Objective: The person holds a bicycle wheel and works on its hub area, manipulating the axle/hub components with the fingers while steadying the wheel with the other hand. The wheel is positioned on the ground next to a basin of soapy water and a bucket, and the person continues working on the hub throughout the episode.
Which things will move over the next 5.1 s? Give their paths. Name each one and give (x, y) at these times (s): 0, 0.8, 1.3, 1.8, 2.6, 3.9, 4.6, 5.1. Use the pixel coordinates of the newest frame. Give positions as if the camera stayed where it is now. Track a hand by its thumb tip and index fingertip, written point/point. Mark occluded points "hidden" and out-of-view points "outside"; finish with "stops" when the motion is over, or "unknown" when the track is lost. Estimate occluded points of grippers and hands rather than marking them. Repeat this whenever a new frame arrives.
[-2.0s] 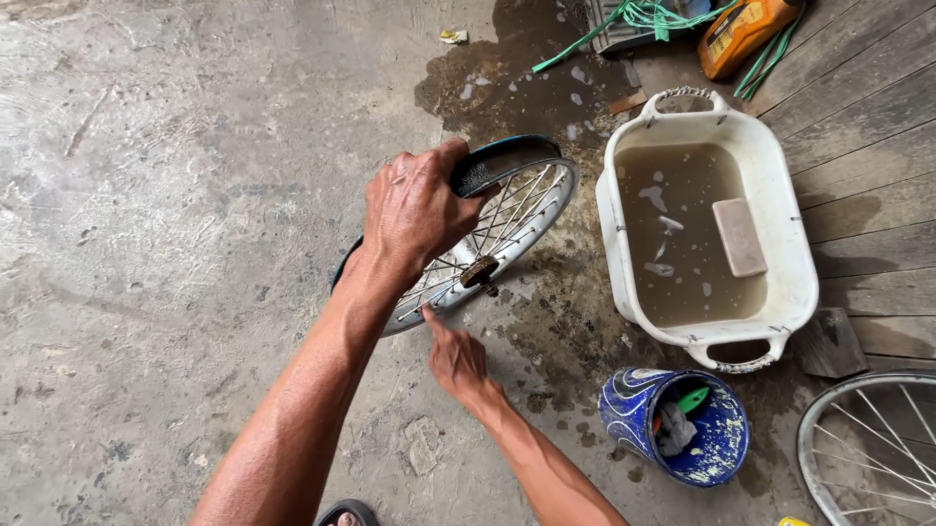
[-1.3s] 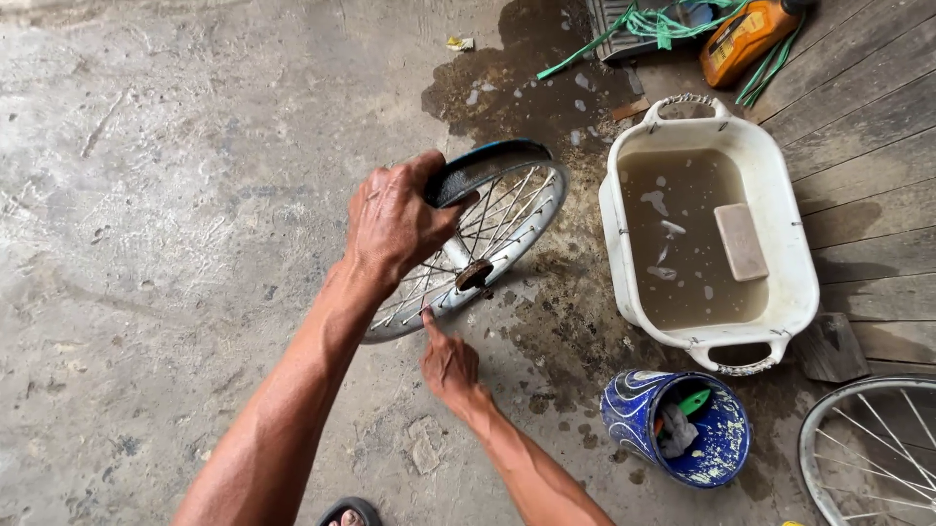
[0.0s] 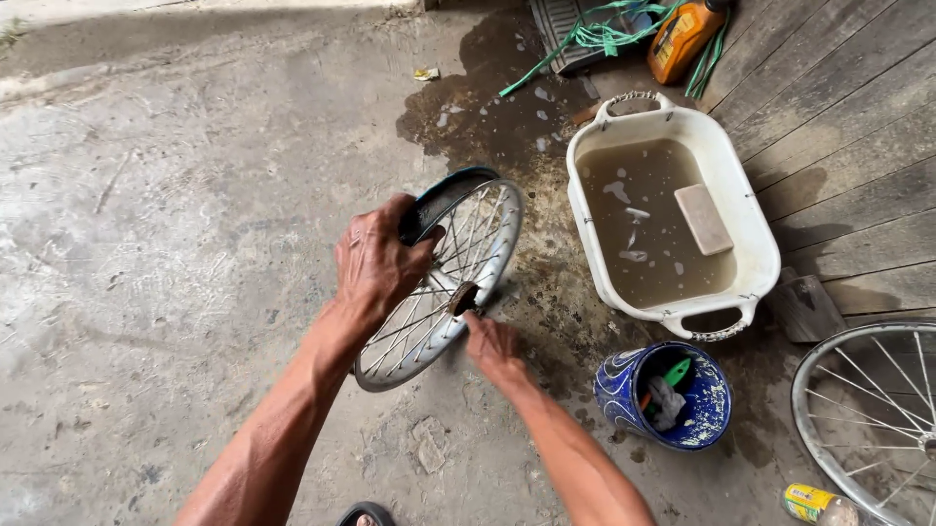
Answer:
small spoked bicycle wheel with blue-edged rim: (439, 278) (458, 260) (452, 260) (453, 265) (449, 266) (456, 274) stops
left hand: (436, 231)/(419, 216) (470, 207)/(479, 189) (455, 199)/(458, 179) (448, 207)/(458, 181) (442, 208)/(451, 188) (459, 227)/(467, 200) (462, 227)/(472, 201) (448, 234)/(465, 196)
right hand: (461, 323)/(448, 302) (492, 321)/(484, 278) (492, 317)/(487, 280) (467, 343)/(466, 307) (459, 348)/(450, 313) (449, 346)/(455, 313) (454, 346)/(446, 317) (451, 341)/(442, 314)

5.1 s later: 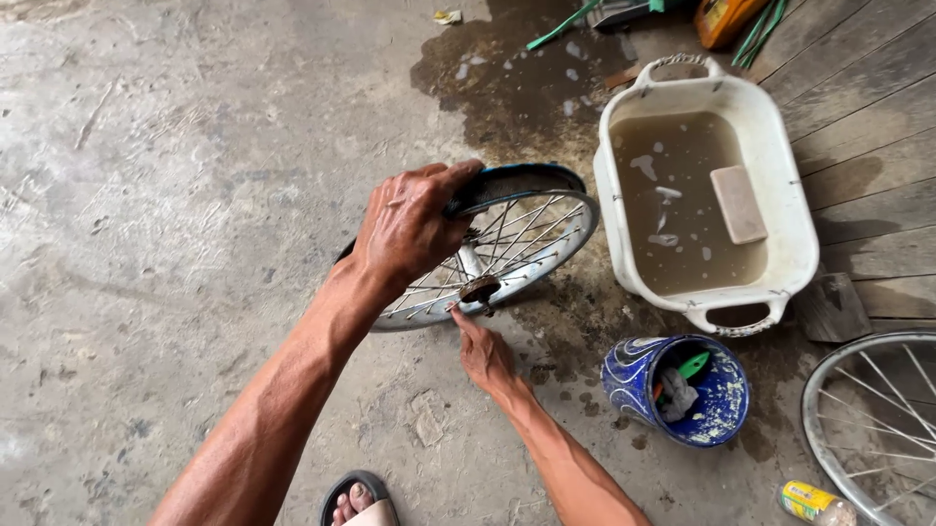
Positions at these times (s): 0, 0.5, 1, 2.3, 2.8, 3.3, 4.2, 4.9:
small spoked bicycle wheel with blue-edged rim: (465, 250) (461, 246) (463, 251) (461, 252) (469, 257) (473, 256) (473, 267) (480, 266)
left hand: (464, 206)/(486, 164) (454, 182)/(458, 156) (458, 199)/(471, 172) (457, 199)/(470, 178) (457, 214)/(478, 190) (466, 205)/(486, 185) (481, 230)/(458, 226) (468, 261)/(441, 254)
right hand: (455, 313)/(447, 285) (443, 347)/(449, 301) (441, 321)/(444, 292) (444, 329)/(447, 296) (433, 315)/(427, 309) (441, 319)/(436, 297) (448, 339)/(447, 308) (472, 321)/(492, 338)

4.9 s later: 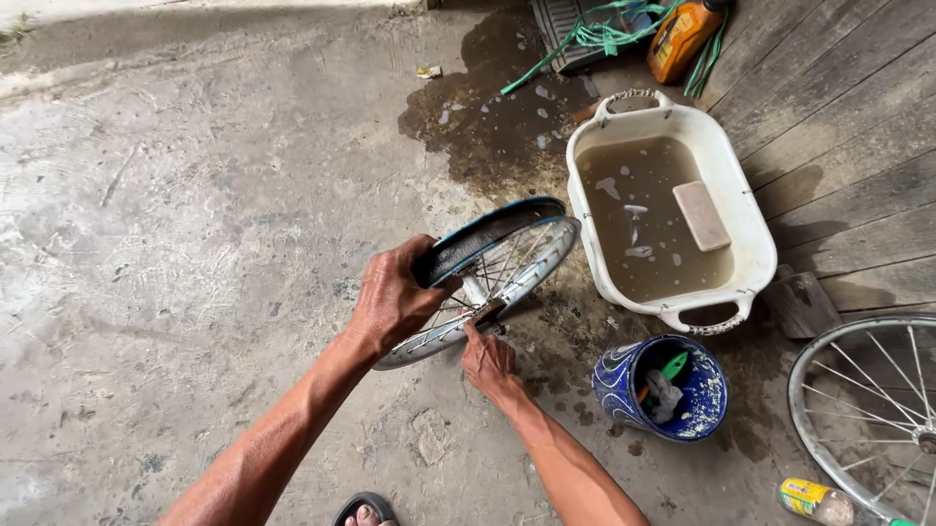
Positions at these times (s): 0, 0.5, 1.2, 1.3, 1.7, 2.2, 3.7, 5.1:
left hand: (457, 278)/(432, 274) (448, 274)/(435, 271) (485, 228)/(448, 220) (491, 233)/(451, 224) (507, 255)/(472, 241) (501, 257)/(466, 245) (514, 259)/(481, 243) (510, 261)/(482, 242)
right hand: (469, 343)/(489, 357) (487, 346)/(496, 361) (455, 360)/(453, 319) (451, 354)/(448, 320) (441, 350)/(446, 330) (445, 345)/(444, 331) (441, 349)/(445, 325) (453, 355)/(449, 325)

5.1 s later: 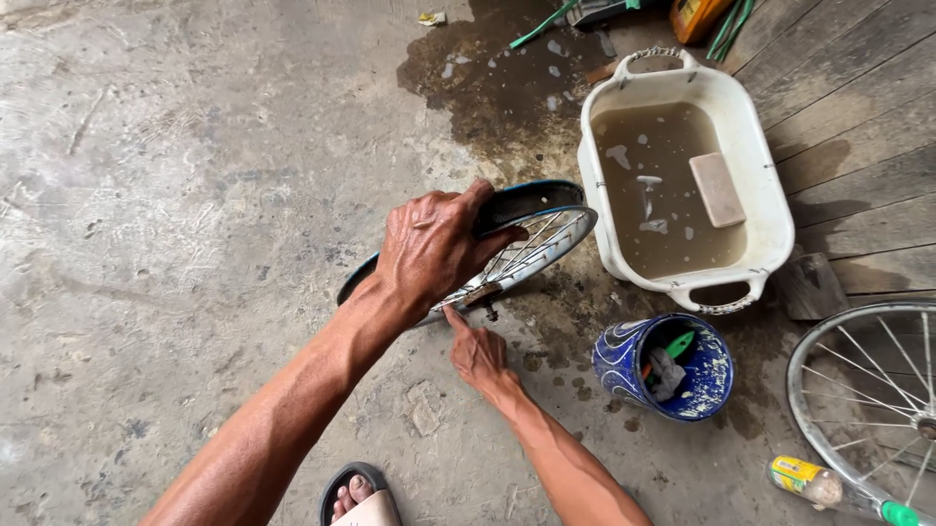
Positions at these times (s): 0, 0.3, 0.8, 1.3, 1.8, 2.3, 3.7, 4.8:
left hand: (518, 232)/(488, 210) (507, 231)/(477, 208) (483, 254)/(455, 226) (476, 246)/(448, 219) (474, 233)/(445, 215) (476, 231)/(448, 214) (494, 208)/(458, 199) (495, 211)/(462, 201)
right hand: (449, 327)/(446, 295) (459, 325)/(445, 284) (442, 322)/(445, 311) (439, 331)/(455, 327) (461, 332)/(447, 291) (446, 328)/(445, 292) (469, 301)/(459, 299) (447, 305)/(442, 278)

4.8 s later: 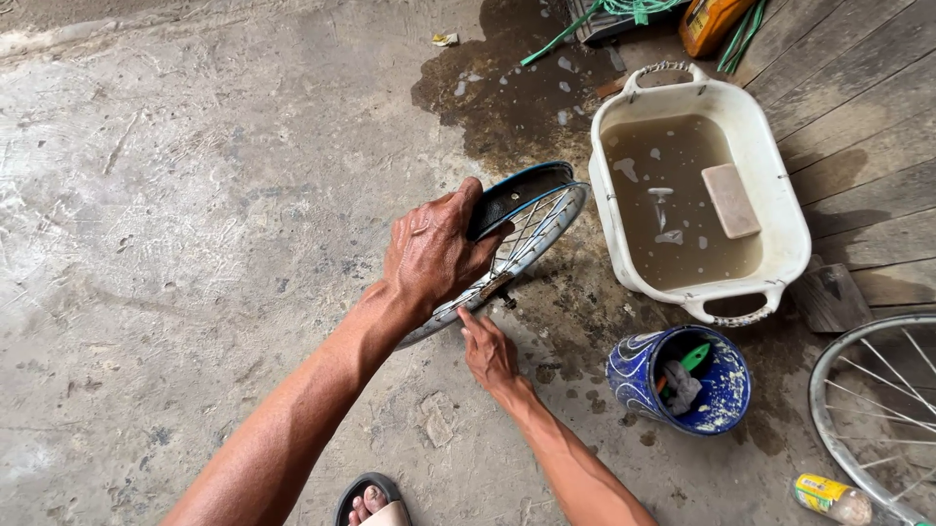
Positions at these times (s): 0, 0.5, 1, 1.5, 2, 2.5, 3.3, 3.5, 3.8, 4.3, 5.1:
small spoked bicycle wheel with blue-edged rim: (483, 256) (484, 258) (484, 260) (485, 258) (487, 260) (488, 256) (489, 264) (482, 259) (489, 263) (483, 257) (462, 265)
left hand: (507, 224)/(474, 214) (495, 245)/(487, 228) (482, 243)/(475, 235) (488, 250)/(481, 232) (488, 250)/(483, 225) (487, 249)/(481, 229) (506, 246)/(505, 232) (494, 245)/(489, 222) (508, 241)/(507, 231) (485, 231)/(477, 221) (442, 256)/(432, 244)
right hand: (460, 316)/(455, 290) (461, 317)/(461, 326) (458, 314)/(454, 327) (462, 323)/(462, 327) (457, 326)/(460, 312) (461, 331)/(459, 302) (504, 313)/(503, 308) (487, 315)/(484, 304) (480, 309)/(483, 307) (465, 339)/(462, 296) (460, 328)/(455, 305)

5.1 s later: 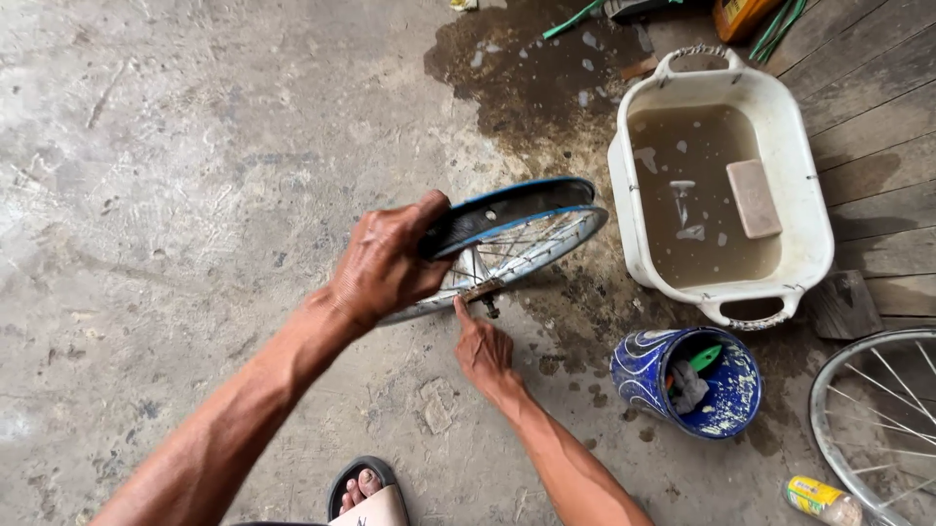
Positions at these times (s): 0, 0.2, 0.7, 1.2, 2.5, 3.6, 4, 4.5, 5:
left hand: (453, 243)/(444, 229) (448, 244)/(436, 229) (432, 222)/(399, 222) (436, 222)/(403, 222) (432, 230)/(401, 225) (420, 244)/(394, 242) (428, 245)/(405, 240) (432, 239)/(404, 236) (439, 244)/(416, 232)
right hand: (461, 313)/(457, 289) (454, 311)/(454, 308) (462, 306)/(457, 277) (466, 306)/(458, 281) (451, 315)/(443, 281) (471, 321)/(439, 289) (470, 317)/(439, 286) (458, 320)/(438, 288) (485, 309)/(445, 284)

